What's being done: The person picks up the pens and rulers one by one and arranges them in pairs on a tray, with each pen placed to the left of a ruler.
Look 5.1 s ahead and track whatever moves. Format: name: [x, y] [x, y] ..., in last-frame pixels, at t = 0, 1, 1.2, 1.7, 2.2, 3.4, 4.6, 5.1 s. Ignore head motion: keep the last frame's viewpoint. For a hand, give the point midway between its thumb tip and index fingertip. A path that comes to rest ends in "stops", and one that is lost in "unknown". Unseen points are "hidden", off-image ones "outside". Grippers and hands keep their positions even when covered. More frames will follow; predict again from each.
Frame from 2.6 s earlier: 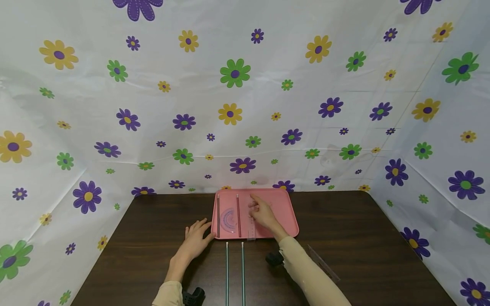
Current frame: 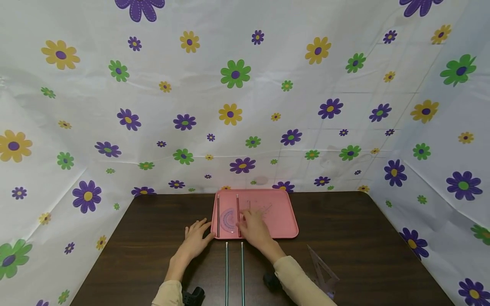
green pencil: [227, 275] [227, 275] [227, 275] [227, 275] [227, 275] [227, 276] [235, 267] [243, 252]
right hand: [241, 219] [226, 238] [226, 242] [224, 250] [224, 253] [227, 254] [233, 241] [243, 228]

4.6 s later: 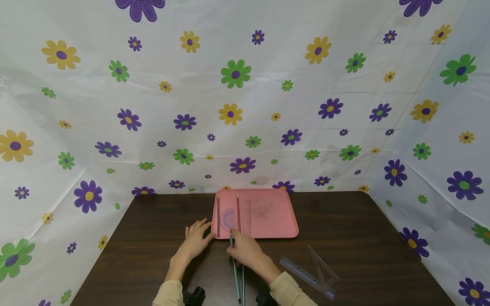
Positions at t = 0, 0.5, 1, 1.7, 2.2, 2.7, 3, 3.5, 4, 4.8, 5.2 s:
green pencil: [235, 267] [244, 252] [252, 237] [259, 225] [259, 220] [257, 218] stops
right hand: [233, 241] [243, 227] [252, 218] [261, 208] [261, 205] [258, 205] [257, 206] [256, 207] [256, 206] [253, 212] [256, 216]

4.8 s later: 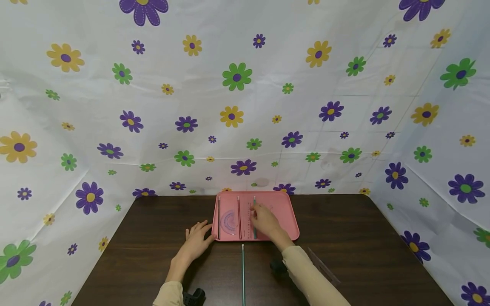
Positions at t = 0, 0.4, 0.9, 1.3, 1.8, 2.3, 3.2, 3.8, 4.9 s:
right hand: [253, 213] [256, 218] [266, 228] [273, 236] [281, 253] [287, 267] [292, 270] [290, 265] [286, 273]

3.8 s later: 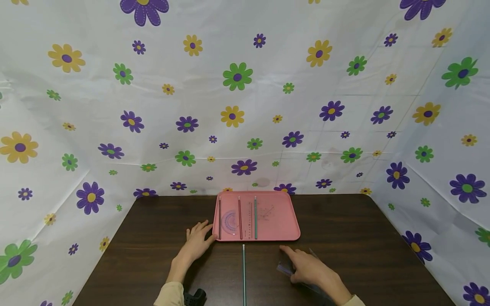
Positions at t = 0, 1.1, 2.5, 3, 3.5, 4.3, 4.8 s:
clear bluish ruler: [305, 283] [297, 281] stops
right hand: [291, 265] [286, 273] [292, 274] [292, 271] [290, 270] [287, 277] [285, 273]

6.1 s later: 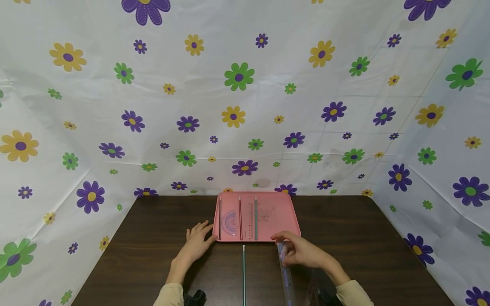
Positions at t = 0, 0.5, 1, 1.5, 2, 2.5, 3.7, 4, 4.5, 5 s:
clear bluish ruler: [286, 275] [281, 268] [278, 258] [276, 243] [273, 233] [272, 222] [267, 220] stops
right hand: [281, 251] [280, 246] [279, 236] [279, 220] [277, 211] [278, 201] [272, 205] [271, 207] [268, 210] [265, 212]

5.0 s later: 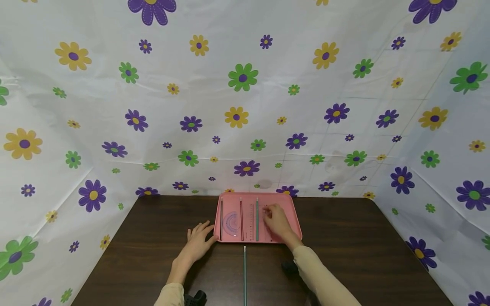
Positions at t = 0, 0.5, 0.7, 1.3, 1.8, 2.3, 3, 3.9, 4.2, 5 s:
green pencil: [245, 277] [245, 277] [245, 277] [245, 277] [245, 277] [245, 277] [244, 278] [249, 276] [252, 269] [269, 240]
right hand: [267, 213] [257, 221] [252, 225] [243, 242] [241, 252] [241, 257] [243, 261] [245, 254] [249, 247] [267, 219]

